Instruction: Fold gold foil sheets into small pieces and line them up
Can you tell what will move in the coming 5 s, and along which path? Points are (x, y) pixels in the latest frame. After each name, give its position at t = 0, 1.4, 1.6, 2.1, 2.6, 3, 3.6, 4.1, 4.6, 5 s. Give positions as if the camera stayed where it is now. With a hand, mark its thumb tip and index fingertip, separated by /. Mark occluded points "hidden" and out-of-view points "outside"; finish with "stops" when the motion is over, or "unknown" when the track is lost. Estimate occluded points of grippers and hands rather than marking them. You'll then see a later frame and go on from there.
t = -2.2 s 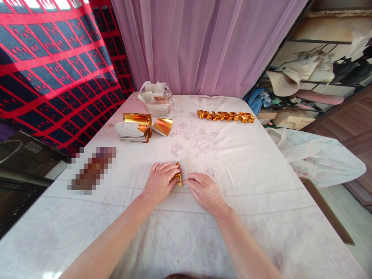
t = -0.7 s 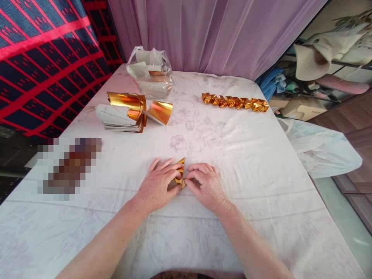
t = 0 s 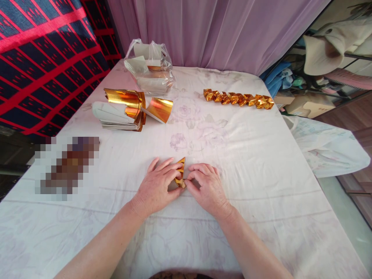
folded gold foil sheet: (181, 173) (181, 172) (181, 172) (181, 172) (182, 172) (183, 170) (180, 169) (178, 166) (178, 166) (176, 160)
left hand: (180, 187)/(180, 182) (180, 185)/(180, 183) (180, 185)/(179, 183) (179, 185)/(180, 181) (178, 185)/(180, 181) (175, 186)/(178, 182) (161, 180)/(178, 167) (165, 170)/(172, 169) (176, 179)/(177, 174) (171, 170)/(173, 168)
right hand: (188, 178)/(188, 181) (189, 177)/(189, 176) (191, 174)/(191, 176) (187, 178)/(189, 175) (190, 178)/(190, 174) (203, 168)/(194, 158) (199, 171)/(190, 162) (193, 172)/(186, 167) (190, 177)/(185, 169) (182, 173)/(180, 170)

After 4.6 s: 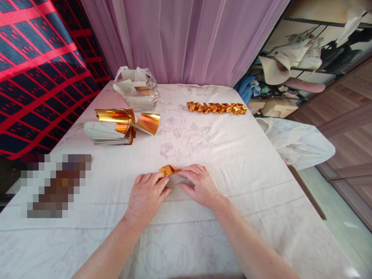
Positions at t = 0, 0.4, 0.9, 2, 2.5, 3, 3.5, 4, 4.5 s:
folded gold foil sheet: (170, 174) (167, 169) (159, 161) (151, 155) (151, 155) (151, 155) (151, 156) (162, 162) (163, 166)
left hand: (169, 187)/(170, 182) (163, 179)/(165, 177) (156, 170)/(157, 172) (150, 166)/(152, 165) (150, 165)/(152, 164) (150, 165)/(150, 166) (151, 165)/(151, 164) (155, 170)/(157, 171) (160, 178)/(162, 178)
right hand: (182, 183)/(177, 176) (175, 180)/(172, 177) (164, 171)/(165, 169) (151, 168)/(154, 166) (152, 168)/(153, 164) (153, 166)/(157, 165) (153, 163)/(156, 165) (171, 169)/(168, 165) (170, 176)/(168, 177)

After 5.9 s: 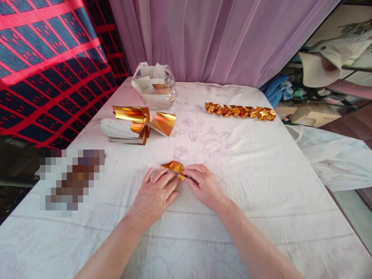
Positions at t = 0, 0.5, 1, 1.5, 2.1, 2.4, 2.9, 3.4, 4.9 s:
left hand: (177, 189)/(181, 179) (177, 189)/(181, 179) (177, 189)/(181, 179) (176, 190)/(182, 182) (171, 188)/(176, 183) (171, 189)/(176, 183) (170, 189)/(176, 183) (169, 188)/(174, 185) (163, 180)/(166, 175)
right hand: (186, 176)/(179, 174) (191, 176)/(180, 174) (186, 175)/(181, 175) (187, 175)/(180, 175) (186, 176)/(179, 175) (183, 177)/(180, 175) (184, 175)/(180, 175) (179, 178)/(181, 175) (181, 182)/(179, 180)

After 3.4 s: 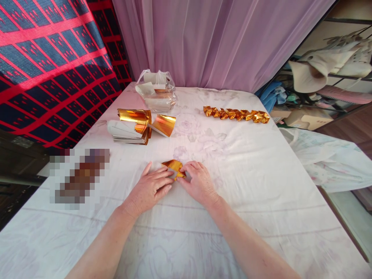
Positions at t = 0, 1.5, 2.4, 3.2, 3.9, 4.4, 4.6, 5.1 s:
left hand: (170, 185)/(174, 183) (164, 178)/(167, 173) (166, 178)/(168, 172) (162, 175)/(169, 173) (165, 174)/(166, 175) stops
right hand: (179, 177)/(180, 173) (181, 180)/(179, 178) (184, 173)/(183, 173) (186, 177)/(180, 176) (187, 174)/(183, 175) (187, 171)/(187, 175) stops

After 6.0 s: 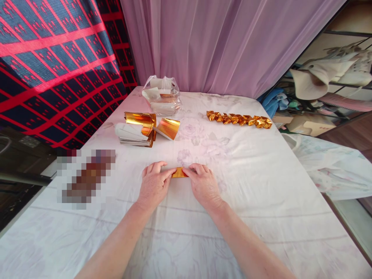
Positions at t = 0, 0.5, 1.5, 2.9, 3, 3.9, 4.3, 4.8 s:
left hand: (168, 174)/(176, 171) (166, 173)/(174, 172) (168, 179)/(174, 171) (169, 187)/(172, 171) (168, 187)/(171, 170) (163, 187)/(165, 171) stops
right hand: (191, 175)/(182, 170) (192, 176)/(183, 171) (180, 189)/(178, 171) (185, 189)/(183, 174) (185, 189)/(183, 174) (185, 171)/(184, 174) stops

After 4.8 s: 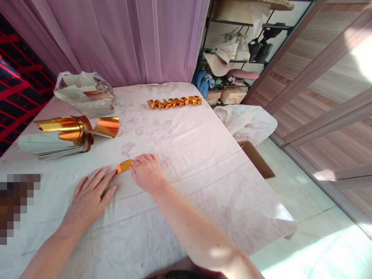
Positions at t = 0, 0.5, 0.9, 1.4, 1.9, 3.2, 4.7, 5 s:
left hand: (112, 186)/(115, 171) (112, 186)/(115, 171) (113, 186)/(115, 171) (118, 183)/(118, 165) (127, 180)/(126, 161) (125, 175)/(120, 156) (120, 175)/(124, 175) (118, 174)/(122, 173)
right hand: (131, 166)/(133, 168) (132, 169)/(133, 168) (134, 170)/(134, 168) (153, 162)/(152, 160) (181, 172)/(188, 156) (197, 180)/(207, 166) (136, 175)/(136, 170) (139, 169)/(138, 173)

